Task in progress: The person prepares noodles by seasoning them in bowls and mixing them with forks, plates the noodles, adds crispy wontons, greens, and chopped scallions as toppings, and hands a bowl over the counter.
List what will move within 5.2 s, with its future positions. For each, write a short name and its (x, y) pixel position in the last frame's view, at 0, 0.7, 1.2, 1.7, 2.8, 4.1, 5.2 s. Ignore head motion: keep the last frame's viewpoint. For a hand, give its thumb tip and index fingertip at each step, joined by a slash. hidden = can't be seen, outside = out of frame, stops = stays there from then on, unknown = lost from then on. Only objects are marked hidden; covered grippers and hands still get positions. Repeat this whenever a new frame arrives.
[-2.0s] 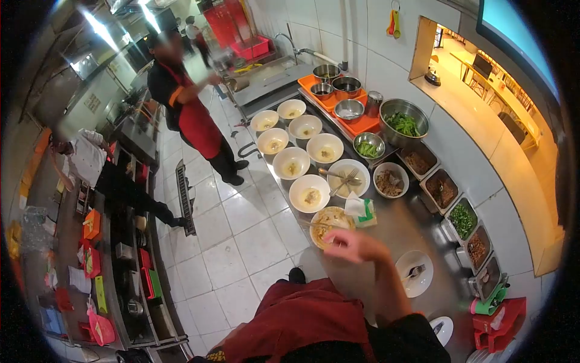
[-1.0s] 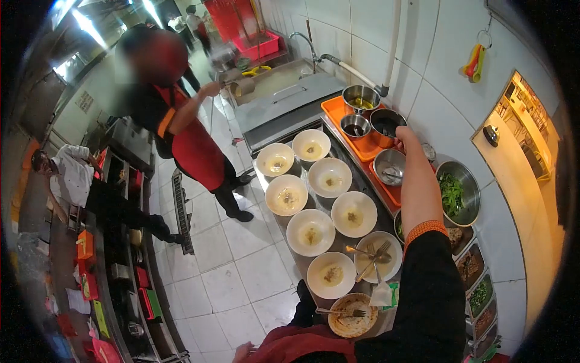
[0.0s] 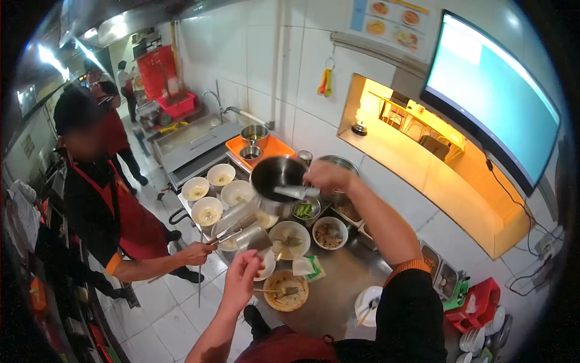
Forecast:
large steel pot of dark sauce: (278, 183) (291, 310) (290, 310) (275, 300) (231, 296) (216, 267) (246, 187)
long steel sauce spoon: hidden hidden (293, 320) (286, 300) (254, 257) (233, 227) (252, 190)
left hand: (256, 259)/(262, 257) (274, 318)/(279, 315) (272, 321)/(276, 315) (259, 313)/(261, 307) (218, 306)/(220, 296) (203, 275)/(207, 271) (227, 190)/(235, 196)
right hand: (307, 183)/(314, 187) (310, 313)/(321, 298) (312, 315)/(316, 307) (298, 293)/(299, 292) (269, 260)/(267, 258) (244, 222)/(245, 226) (265, 198)/(271, 186)

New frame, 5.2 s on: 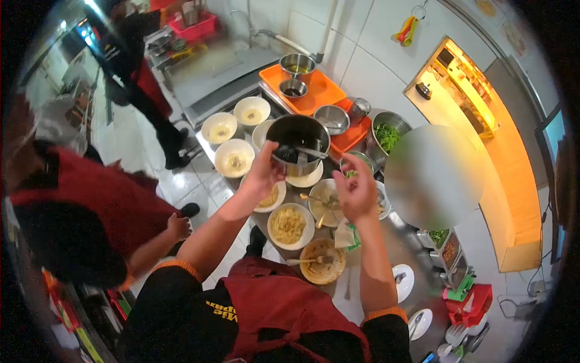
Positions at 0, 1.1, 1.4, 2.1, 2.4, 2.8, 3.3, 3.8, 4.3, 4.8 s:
large steel pot of dark sauce: (297, 143) (326, 86) stops
long steel sauce spoon: (308, 152) (330, 84) stops
small steel cup of brown sauce: (293, 90) (293, 90) (293, 89) (292, 112) (294, 196) (300, 227) (293, 223) (258, 201) (286, 211) (226, 192)
small steel spoon: hidden hidden hidden (294, 120) (296, 202) (317, 230) (309, 236) (301, 234) (297, 223) (274, 192)
left hand: (274, 147)/(284, 156) (326, 90)/(325, 98) (289, 76)/(282, 81) (278, 104)/(273, 112) (280, 190)/(274, 195) (287, 221)/(285, 221) (278, 218)/(277, 219) (243, 200)/(241, 203) (271, 204)/(265, 207) (213, 190)/(214, 193)
right hand: (336, 176)/(344, 159) (365, 250)/(372, 246) (362, 248)/(369, 244) (309, 187)/(306, 188) (296, 213)/(294, 223) (322, 241)/(323, 246) (325, 245)/(318, 253) (311, 248)/(314, 249) (308, 227)/(309, 232) (284, 200)/(285, 203)

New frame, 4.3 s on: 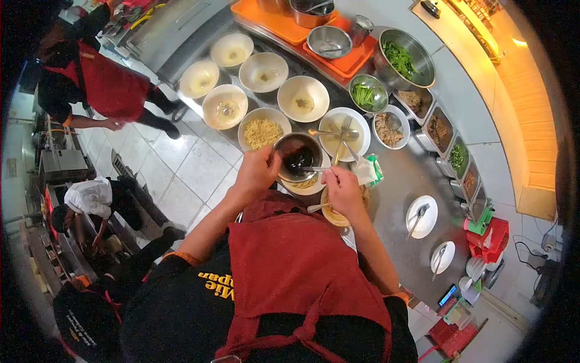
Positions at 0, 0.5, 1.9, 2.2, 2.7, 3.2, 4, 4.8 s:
small steel cup of brown sauce: (297, 157) (223, 149) (275, 16) (272, 13) (279, 14) stops
small steel spoon: (313, 169) (279, 141) hidden hidden hidden hidden hidden hidden
white mixing bowl: (304, 176) (304, 176) (304, 176) (304, 176) (304, 176) (306, 168) (305, 176) (348, 171)
steel fork: (343, 137) (343, 137) (343, 137) (343, 137) (343, 137) (343, 137) (361, 152) (412, 170)
portion of yellow noodles: (304, 182) (304, 182) (304, 182) (304, 182) (304, 182) (303, 167) (303, 174) (362, 162)
left hand: (278, 153)/(272, 158) (209, 152)/(210, 154) (262, 16)/(255, 17) (262, 12)/(254, 17) (288, 131)/(287, 132) (293, 179)/(292, 182) (281, 164)/(289, 162) (315, 130)/(347, 141)
right hand: (326, 172)/(328, 178) (293, 149)/(296, 152) (354, 208)/(353, 209) (376, 208)/(375, 209) (353, 153)/(359, 151) (356, 152)/(359, 150) (377, 162)/(376, 162) (441, 190)/(436, 194)

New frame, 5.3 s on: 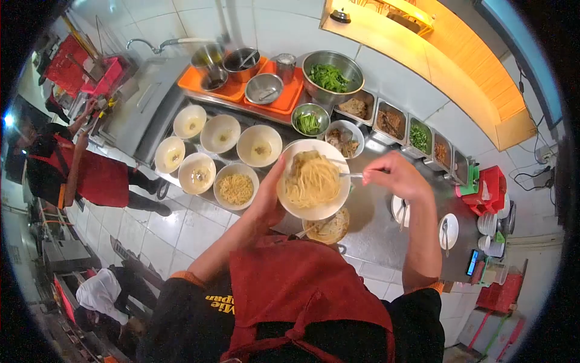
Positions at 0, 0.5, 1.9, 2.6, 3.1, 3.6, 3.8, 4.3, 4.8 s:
white mixing bowl: (314, 180) (318, 180) (330, 171) (324, 167) (323, 179) (333, 172) (337, 171) (325, 185) (332, 181)
steel fork: (352, 175) (383, 168) (358, 168) (403, 158) (368, 165) (426, 158) (419, 163) (390, 158) (408, 177)
portion of yellow noodles: (313, 180) (321, 173) (324, 173) (335, 158) (325, 180) (361, 149) (333, 174) (325, 180) (327, 188)
left hand: (281, 155)/(306, 158) (281, 150)/(311, 153) (295, 137)/(324, 144) (282, 134)/(318, 141) (286, 147)/(313, 150) (298, 138)/(329, 142) (306, 137)/(334, 143) (285, 154)/(318, 154) (297, 155)/(330, 157)
right hand: (367, 177)/(364, 180) (409, 182)/(411, 189) (371, 172)/(370, 176) (433, 161)/(429, 171) (382, 167)/(382, 173) (441, 165)/(440, 172) (450, 182)/(455, 188) (396, 158)/(401, 165) (430, 192)/(436, 193)

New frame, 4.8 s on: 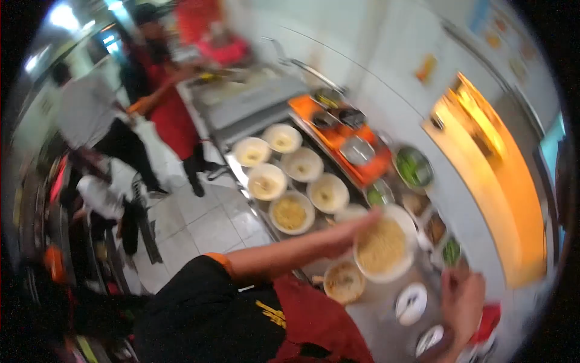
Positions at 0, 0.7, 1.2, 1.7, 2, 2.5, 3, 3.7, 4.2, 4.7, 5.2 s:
white mixing bowl: (385, 243) (403, 283) (424, 304) (425, 303) (426, 300) (421, 301) (428, 301) (438, 302) (321, 260) (313, 249) (313, 252)
steel fork: (434, 268) (442, 295) (449, 330) (458, 313) (449, 325) (421, 325) (419, 320) (424, 319) (423, 305) (388, 280) (358, 250)
portion of yellow noodles: (381, 246) (399, 278) (407, 294) (419, 295) (417, 296) (409, 295) (414, 300) stops
left hand: (377, 212)/(392, 226) (403, 251)/(406, 263) (429, 276)/(430, 285) (427, 278)/(428, 281) (426, 273)/(430, 281) (421, 280)/(423, 288) (426, 297)/(429, 290) (428, 303)/(431, 281) (299, 255)/(304, 248) (297, 249)/(299, 253) (276, 218)/(277, 223)
right hand: (449, 274)/(452, 279) (449, 308)/(443, 312) (456, 343)/(453, 347) (460, 333)/(456, 335) (449, 343)/(447, 347) (423, 333)/(418, 335) (417, 328)/(412, 328) (423, 329)/(419, 330) (423, 315)/(421, 313) (397, 298)/(393, 296) (371, 264)/(369, 264)

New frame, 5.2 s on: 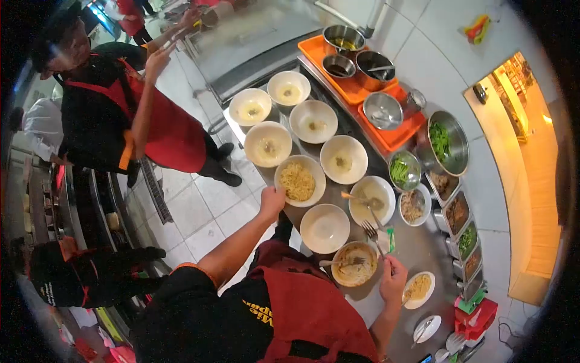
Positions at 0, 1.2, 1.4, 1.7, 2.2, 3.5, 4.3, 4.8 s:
white mixing bowl: (300, 181) (415, 347) (420, 353) (417, 353) (425, 354) (425, 338) (428, 343) (432, 346)
steel fork: (374, 240) outside outside (420, 361) outside (439, 351) (432, 349) outside
portion of yellow noodles: (297, 181) (421, 351) (419, 351) (417, 350) (423, 353) (429, 337) (425, 343) (430, 345)
left hand: (281, 188)/(283, 192) (417, 331)/(421, 331) (424, 339)/(425, 340) (421, 338)/(423, 342) (433, 339)/(434, 341) (431, 320)/(431, 322) (441, 326)/(440, 328) (445, 329)/(444, 331)
right hand: (386, 260)/(384, 258) outside outside outside outside (441, 355)/(438, 355) (434, 355)/(432, 354) outside

